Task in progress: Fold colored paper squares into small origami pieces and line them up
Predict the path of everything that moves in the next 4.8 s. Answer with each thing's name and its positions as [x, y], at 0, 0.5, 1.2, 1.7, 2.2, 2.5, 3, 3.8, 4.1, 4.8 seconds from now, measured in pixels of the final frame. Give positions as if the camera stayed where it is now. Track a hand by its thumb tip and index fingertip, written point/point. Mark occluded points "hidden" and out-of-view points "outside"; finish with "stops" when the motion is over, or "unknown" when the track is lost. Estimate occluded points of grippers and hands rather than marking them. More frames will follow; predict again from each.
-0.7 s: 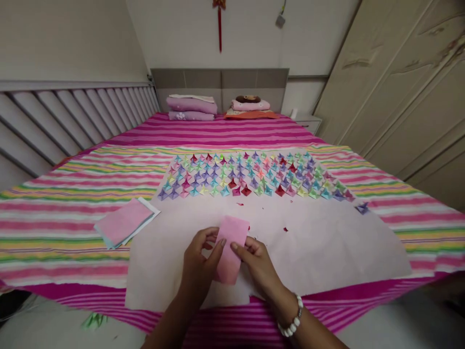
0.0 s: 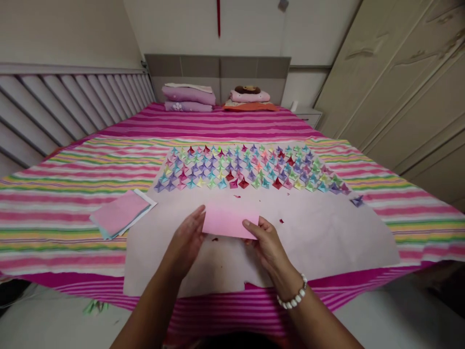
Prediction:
pink folded origami paper: [230, 222] [210, 225] [216, 229] [225, 231] [227, 236] [226, 236] [230, 249] [211, 236] [221, 246] [221, 248]
left hand: [200, 215]/[207, 207] [213, 225]/[217, 216] [227, 238]/[232, 230] [224, 237]/[209, 234] [223, 240]/[218, 229] [219, 237]/[219, 234] [224, 241]/[222, 242] [209, 231]/[209, 235] [220, 239]/[219, 242] [219, 239]/[218, 243]
right hand: [244, 220]/[245, 221] [233, 252]/[236, 221] [226, 239]/[229, 242] [230, 237]/[235, 242] [228, 241]/[230, 243] [226, 240]/[228, 240] [227, 226]/[234, 233] [235, 226]/[232, 230] [227, 227]/[224, 227] [226, 227]/[224, 223]

